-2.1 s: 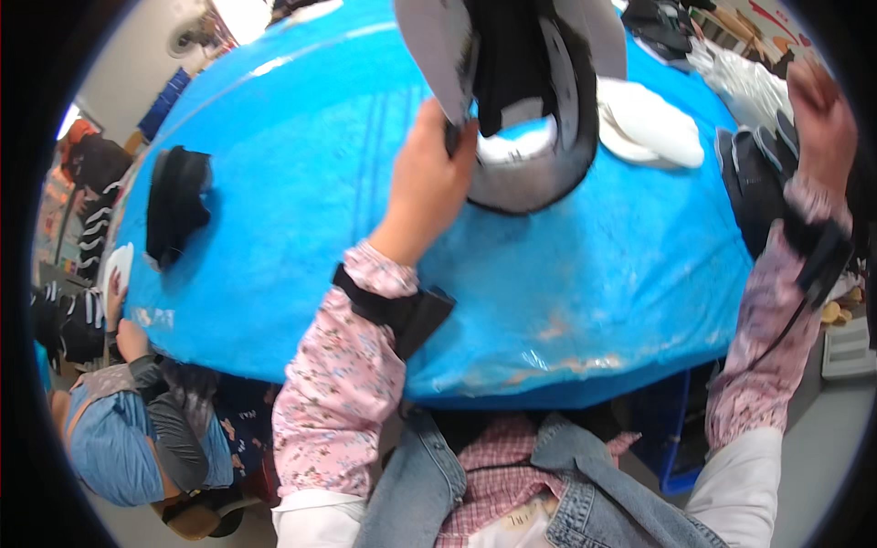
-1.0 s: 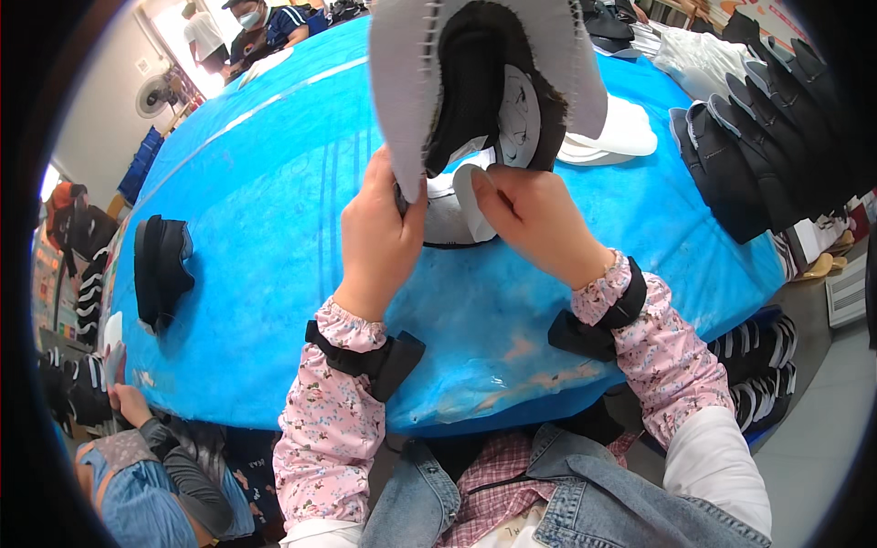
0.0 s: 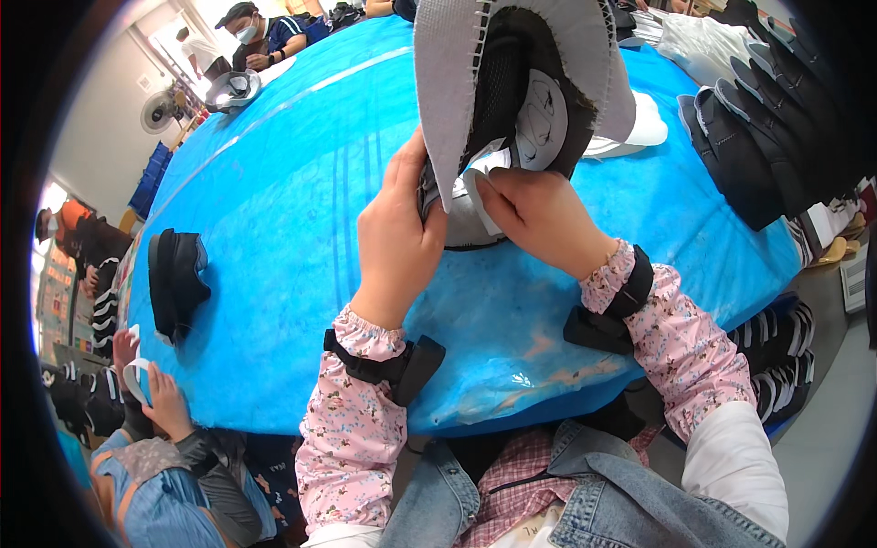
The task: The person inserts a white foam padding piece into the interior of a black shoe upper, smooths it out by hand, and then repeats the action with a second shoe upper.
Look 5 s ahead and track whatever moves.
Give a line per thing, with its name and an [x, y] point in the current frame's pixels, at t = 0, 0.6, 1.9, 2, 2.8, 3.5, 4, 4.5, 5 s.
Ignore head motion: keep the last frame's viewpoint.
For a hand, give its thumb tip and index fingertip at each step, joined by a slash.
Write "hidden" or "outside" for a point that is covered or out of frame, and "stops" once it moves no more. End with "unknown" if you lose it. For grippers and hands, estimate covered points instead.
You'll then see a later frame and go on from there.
black shoe upper: [510, 110] [528, 101] [545, 116] [543, 116] [525, 112] [384, 171] [369, 197] stops
white foam padding piece: [481, 199] hidden [530, 190] [528, 190] [524, 195] hidden hidden hidden hidden
left hand: [433, 203]/[429, 135] [493, 228]/[487, 178] [510, 209]/[505, 166] [511, 209]/[506, 165] [506, 209]/[496, 170] [463, 216]/[447, 194] [419, 223]/[408, 211] [407, 224]/[401, 227] [408, 226]/[396, 196]
right hand: [486, 191]/[497, 194] [480, 202]/[486, 201] [546, 179]/[556, 181] [548, 179]/[557, 181] [562, 215]/[596, 224] [508, 175]/[502, 160] [482, 184]/[473, 159] [495, 189]/[492, 184] [483, 196]/[477, 188]

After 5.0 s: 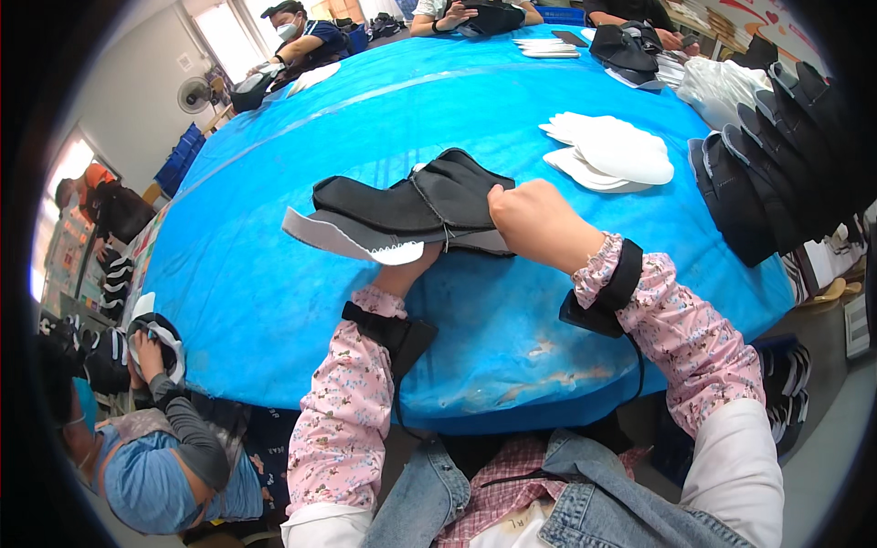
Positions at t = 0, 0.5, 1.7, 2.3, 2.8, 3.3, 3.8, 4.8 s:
black shoe upper: [408, 205] [412, 194] [404, 188] [475, 237] [510, 439] [537, 517] [550, 516] [556, 535]
left hand: [440, 237]/[433, 208] [455, 225]/[450, 202] [480, 243]/[490, 228] [496, 351]/[498, 342] [503, 390]/[503, 385] [453, 443]/[476, 457] [461, 483]/[490, 500] [409, 477]/[461, 471]
right hand: [511, 216]/[508, 209] [503, 220]/[505, 218] [490, 216]/[492, 214] [537, 256]/[558, 250] [491, 410]/[524, 402] [610, 448]/[585, 452] [608, 311]/[581, 407] [751, 393]/[643, 470]

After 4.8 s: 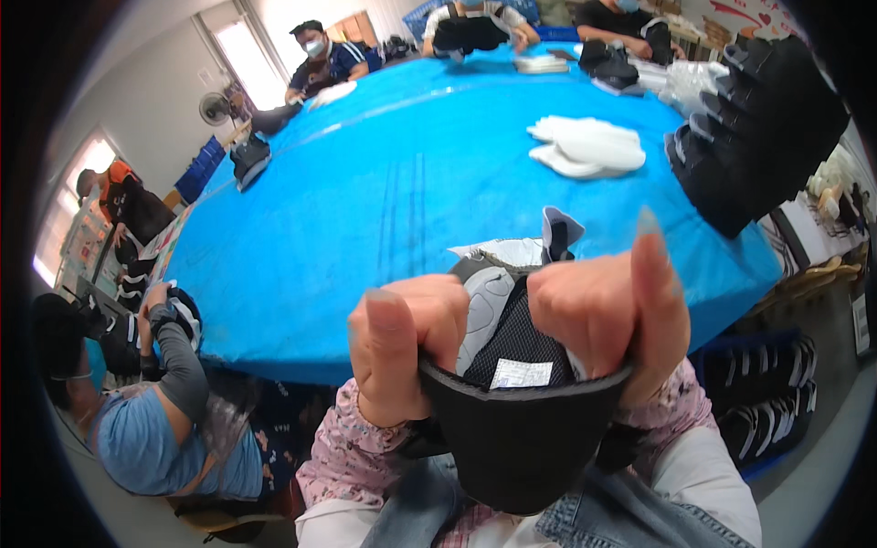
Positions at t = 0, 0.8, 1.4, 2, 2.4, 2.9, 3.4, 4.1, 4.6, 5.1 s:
black shoe upper: [518, 397] [523, 385] hidden [806, 73] [802, 63] [773, 43] [756, 41] [723, 40] stops
left hand: [390, 297]/[439, 364] [438, 242]/[476, 334] [425, 221]/[440, 186] [513, 225]/[515, 194] [494, 181]/[494, 174] [486, 198]/[487, 194] [487, 198]/[490, 192] [497, 215]/[499, 217] stops
right hand: [651, 229]/[598, 349] [535, 386]/[544, 342] unknown

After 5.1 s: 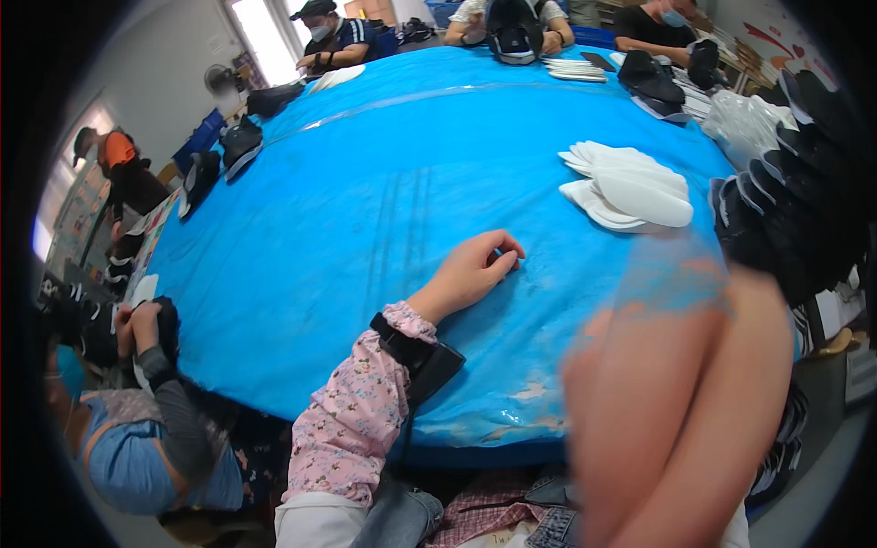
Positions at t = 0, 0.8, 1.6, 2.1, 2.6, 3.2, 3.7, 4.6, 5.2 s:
white foam padding piece: [643, 196] [610, 187] [565, 228] [524, 293] stops
left hand: [491, 261]/[495, 261] [492, 265]/[495, 263] [492, 267]/[495, 263] [492, 250]/[495, 245] [504, 258]/[512, 253] [506, 262]/[509, 259] [506, 266]/[506, 263] [503, 267]/[490, 263] [502, 263]/[488, 262]
right hand: [683, 342]/[653, 348] [597, 197]/[602, 178] [572, 209]/[561, 187] [509, 268]/[508, 266] [512, 261]/[513, 265] [511, 264]/[517, 267] [510, 268]/[517, 269] [512, 273]/[521, 263] [512, 269]/[523, 262]

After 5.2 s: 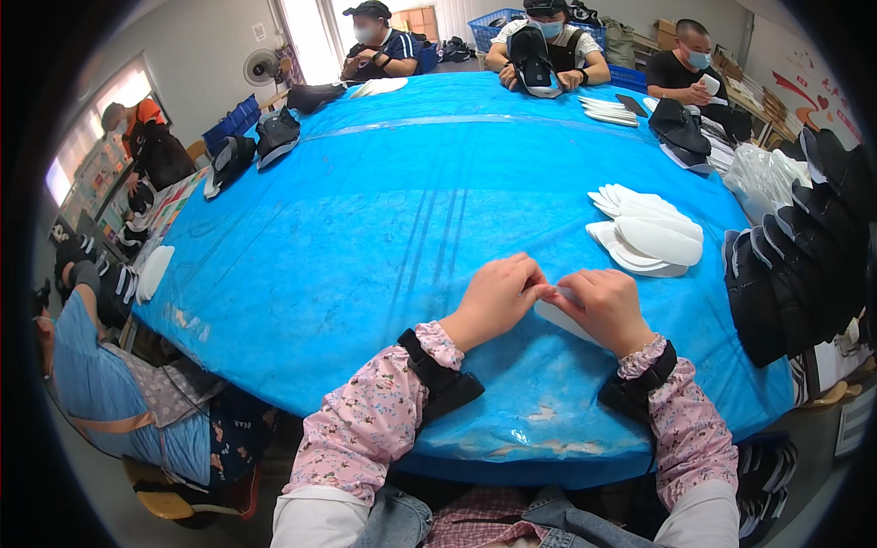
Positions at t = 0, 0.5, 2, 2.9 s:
right hand: [557, 297]/[568, 291] [556, 301]/[567, 295] [574, 273]/[564, 273] unknown

